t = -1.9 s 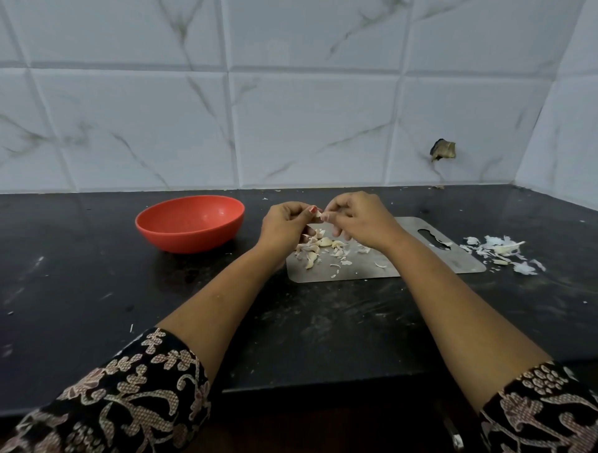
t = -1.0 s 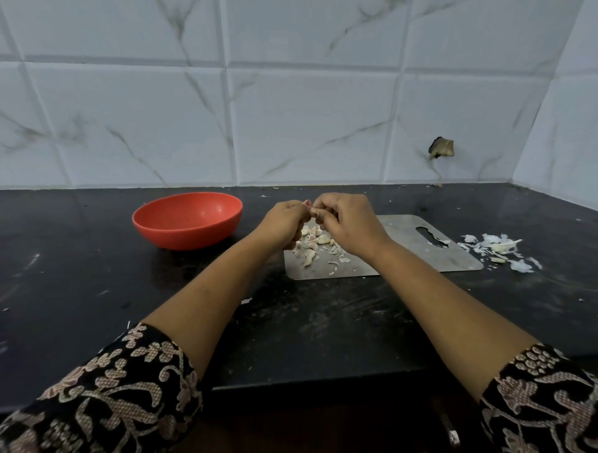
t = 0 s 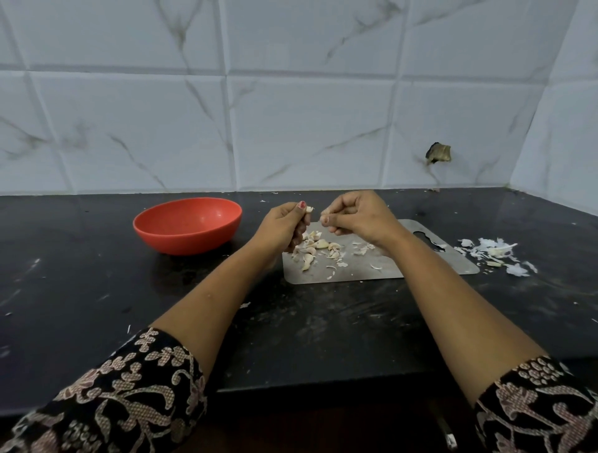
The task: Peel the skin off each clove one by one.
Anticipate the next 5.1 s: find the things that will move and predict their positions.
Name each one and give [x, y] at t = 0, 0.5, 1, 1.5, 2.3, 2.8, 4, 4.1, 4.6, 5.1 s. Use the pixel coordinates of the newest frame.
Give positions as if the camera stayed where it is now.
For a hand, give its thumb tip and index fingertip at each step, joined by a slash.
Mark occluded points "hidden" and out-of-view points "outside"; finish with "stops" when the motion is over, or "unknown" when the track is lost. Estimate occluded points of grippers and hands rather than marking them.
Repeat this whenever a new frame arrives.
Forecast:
small garlic clove: [309, 209] [316, 222] [318, 225] [319, 226] [316, 219] [316, 211] [317, 205] [316, 204] [316, 208] [318, 209]
left hand: [303, 200]/[307, 222] [313, 222]/[319, 228] [315, 226]/[319, 229] [315, 228]/[319, 228] [315, 219]/[314, 224] [310, 214]/[317, 209] [314, 208]/[323, 206] [312, 207]/[320, 205] [309, 205]/[316, 216] [311, 209]/[317, 219]
right hand: [324, 220]/[324, 217] [342, 232]/[327, 231] [329, 231]/[332, 229] [327, 228]/[329, 238] [322, 217]/[319, 220] [322, 213]/[321, 210] [326, 205]/[334, 195] [323, 207]/[321, 199] [316, 208]/[319, 206] [320, 210]/[323, 210]

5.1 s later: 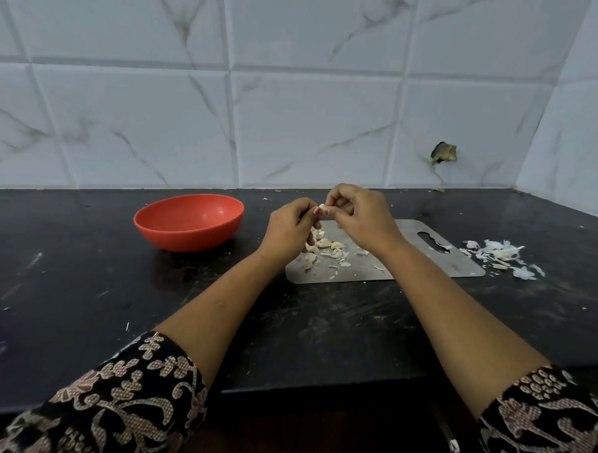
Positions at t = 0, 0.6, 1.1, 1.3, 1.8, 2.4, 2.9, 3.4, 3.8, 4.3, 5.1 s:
small garlic clove: [321, 207] [309, 201] [319, 211] [322, 217] [318, 210] [313, 207] [324, 206] [326, 206] [324, 213] [320, 214] [318, 213]
left hand: [314, 207]/[320, 217] [302, 201]/[310, 212] [309, 212]/[317, 222] [313, 216]/[317, 227] [312, 204]/[312, 220] [307, 202]/[312, 218] [318, 207]/[321, 213] [310, 204]/[312, 208] [306, 228]/[308, 233] [320, 232]/[314, 231] [315, 212]/[312, 214]
right hand: [323, 208]/[327, 208] [317, 219]/[322, 219] [334, 217]/[324, 218] [324, 214]/[321, 208] [320, 210]/[316, 205] [317, 206]/[315, 209] [327, 196]/[321, 209] [332, 198]/[324, 207] [327, 211]/[323, 214] [322, 216]/[317, 209] [318, 219]/[317, 212]

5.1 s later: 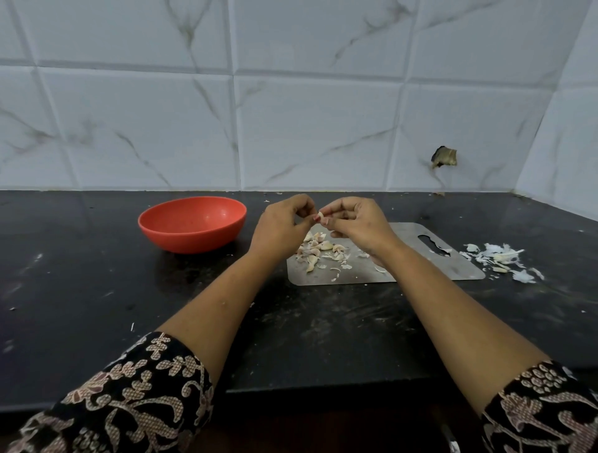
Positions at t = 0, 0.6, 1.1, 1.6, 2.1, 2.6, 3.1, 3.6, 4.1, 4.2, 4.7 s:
left hand: [317, 215]/[314, 217] [318, 218]/[320, 220] [317, 209]/[314, 223] [312, 208]/[311, 224] [308, 212]/[310, 220] [315, 209]/[313, 197] [313, 209]/[318, 207] [314, 211]/[319, 208] [315, 212]/[319, 208] [312, 211]/[316, 205] [314, 211]/[317, 211]
right hand: [320, 221]/[319, 215] [327, 212]/[323, 202] [319, 216]/[318, 207] [318, 215]/[314, 207] [324, 215]/[317, 210] [321, 209]/[316, 207] [320, 208]/[320, 205] [322, 210]/[323, 213] [325, 206]/[326, 208] [323, 214]/[328, 214] [332, 219]/[325, 233]

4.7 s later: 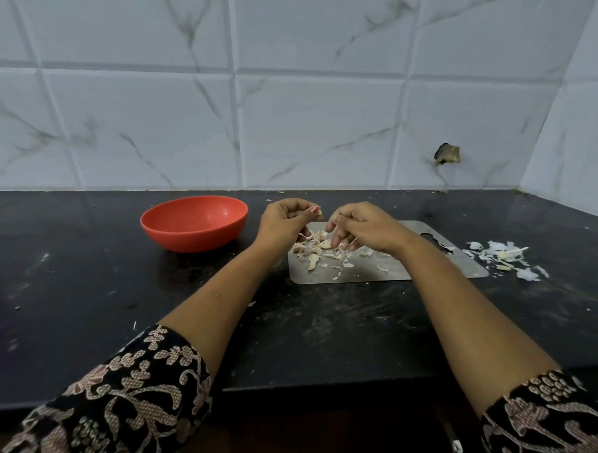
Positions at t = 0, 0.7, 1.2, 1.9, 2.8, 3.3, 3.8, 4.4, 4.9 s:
small garlic clove: [319, 212] [319, 216] [325, 215] [321, 216] [321, 213] [320, 207] [324, 203] [323, 202] [329, 198]
left hand: [314, 210]/[318, 210] [317, 211]/[315, 222] [320, 218]/[323, 218] [315, 221]/[318, 225] [314, 216]/[318, 217] [316, 209]/[316, 212] [326, 206]/[322, 202] [321, 202]/[320, 205] [318, 218]/[308, 216]
right hand: [333, 217]/[326, 232] [331, 232]/[323, 232] [327, 217]/[324, 211] [322, 219]/[316, 208] [321, 215]/[316, 207] [324, 210]/[316, 202] [326, 201]/[319, 202] [325, 203]/[318, 203] [330, 202]/[323, 193]

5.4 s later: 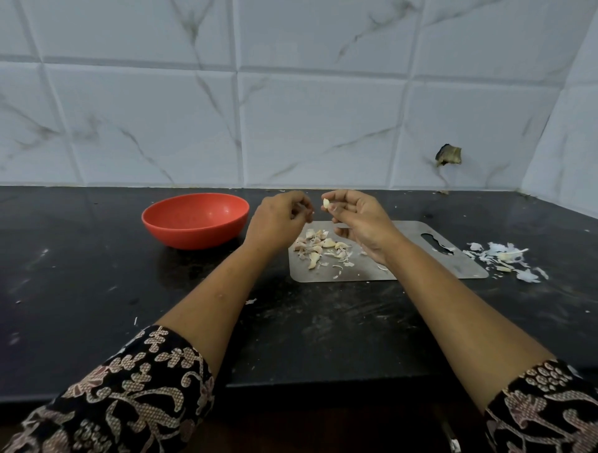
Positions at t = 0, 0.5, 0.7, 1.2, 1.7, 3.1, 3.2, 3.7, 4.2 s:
small garlic clove: [326, 203] [321, 208] [324, 214] [325, 218] [322, 209] [321, 213] [322, 213] [322, 211] [317, 213]
left hand: [306, 211]/[312, 211] [318, 209]/[322, 203] [319, 214]/[321, 209] [322, 218]/[325, 213] [314, 213]/[323, 205] [320, 211]/[322, 210] [322, 212]/[324, 210] [321, 211]/[323, 208] [317, 211]/[316, 212]
right hand: [326, 206]/[321, 199] [325, 212]/[324, 209] [326, 216]/[323, 218] [329, 220]/[324, 225] [334, 216]/[328, 221] [332, 229]/[329, 218] [327, 223]/[327, 211] [321, 214]/[325, 215] [341, 238]/[333, 239]

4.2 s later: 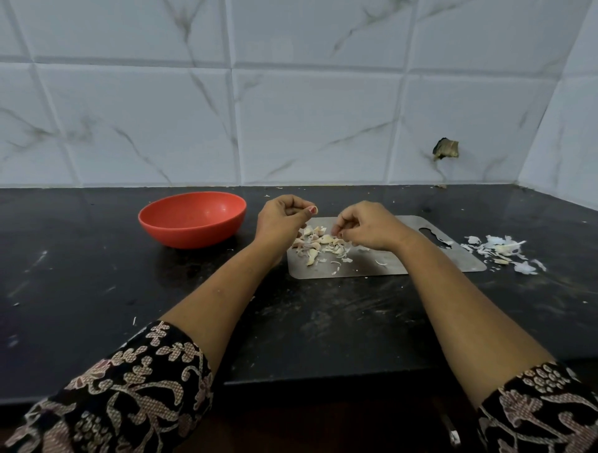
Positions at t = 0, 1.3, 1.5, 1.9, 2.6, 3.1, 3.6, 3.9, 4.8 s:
small garlic clove: [314, 209] hidden hidden hidden [180, 226] stops
left hand: [314, 208]/[313, 208] [178, 188]/[173, 195] [175, 182]/[174, 199] [215, 190]/[215, 190] [298, 230]/[302, 232] [241, 226]/[246, 214] [273, 221]/[274, 213] [298, 212]/[296, 208] [295, 199]/[301, 216]
right hand: [339, 233]/[331, 235] [213, 202]/[199, 213] [219, 192]/[204, 198] [319, 206]/[305, 206] [315, 245]/[306, 244] [311, 244]/[303, 246] [313, 229]/[305, 230] [308, 208]/[302, 207] [301, 209]/[298, 216]

